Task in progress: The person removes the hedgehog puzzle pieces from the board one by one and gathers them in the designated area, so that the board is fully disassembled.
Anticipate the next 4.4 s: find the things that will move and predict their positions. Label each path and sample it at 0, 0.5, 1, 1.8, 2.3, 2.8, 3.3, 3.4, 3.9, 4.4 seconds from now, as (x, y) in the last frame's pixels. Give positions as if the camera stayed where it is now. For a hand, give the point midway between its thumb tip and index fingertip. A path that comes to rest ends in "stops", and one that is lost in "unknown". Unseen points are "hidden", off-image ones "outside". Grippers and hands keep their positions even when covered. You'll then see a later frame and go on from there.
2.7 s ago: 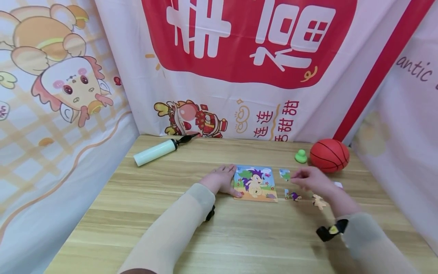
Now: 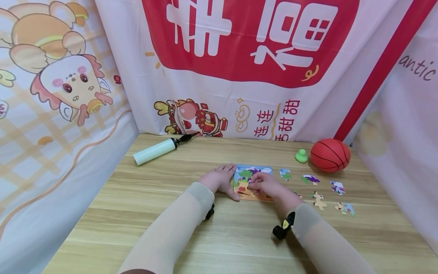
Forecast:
corner puzzle piece with red apple: (244, 186) (254, 183) (291, 193) (297, 218) stops
right hand: (246, 184) (257, 178) (291, 187) (298, 210) (282, 188) (256, 189) (255, 191) (255, 191) (256, 190) (259, 188)

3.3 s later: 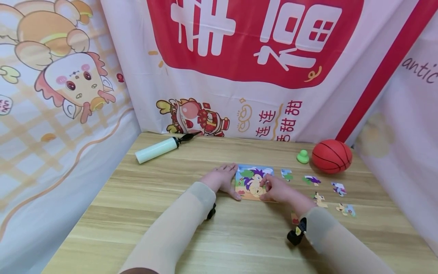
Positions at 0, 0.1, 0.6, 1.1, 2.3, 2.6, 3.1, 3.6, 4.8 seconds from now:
beige hedgehog body puzzle piece: (256, 191) (256, 191) (256, 190) (258, 189) (314, 191) (326, 219) (328, 227) stops
right hand: (257, 191) (257, 191) (257, 190) (261, 188) (317, 188) (327, 212) (329, 222) (320, 207) (263, 188)

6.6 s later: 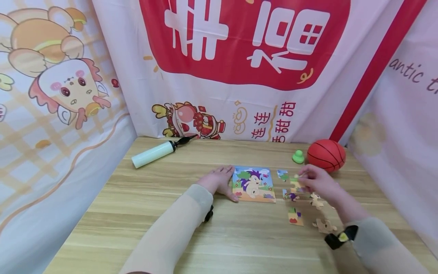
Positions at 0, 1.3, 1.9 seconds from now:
green and orange corner puzzle piece: (298, 184) (356, 231) (352, 230)
right hand: (294, 176) (350, 226) (348, 225)

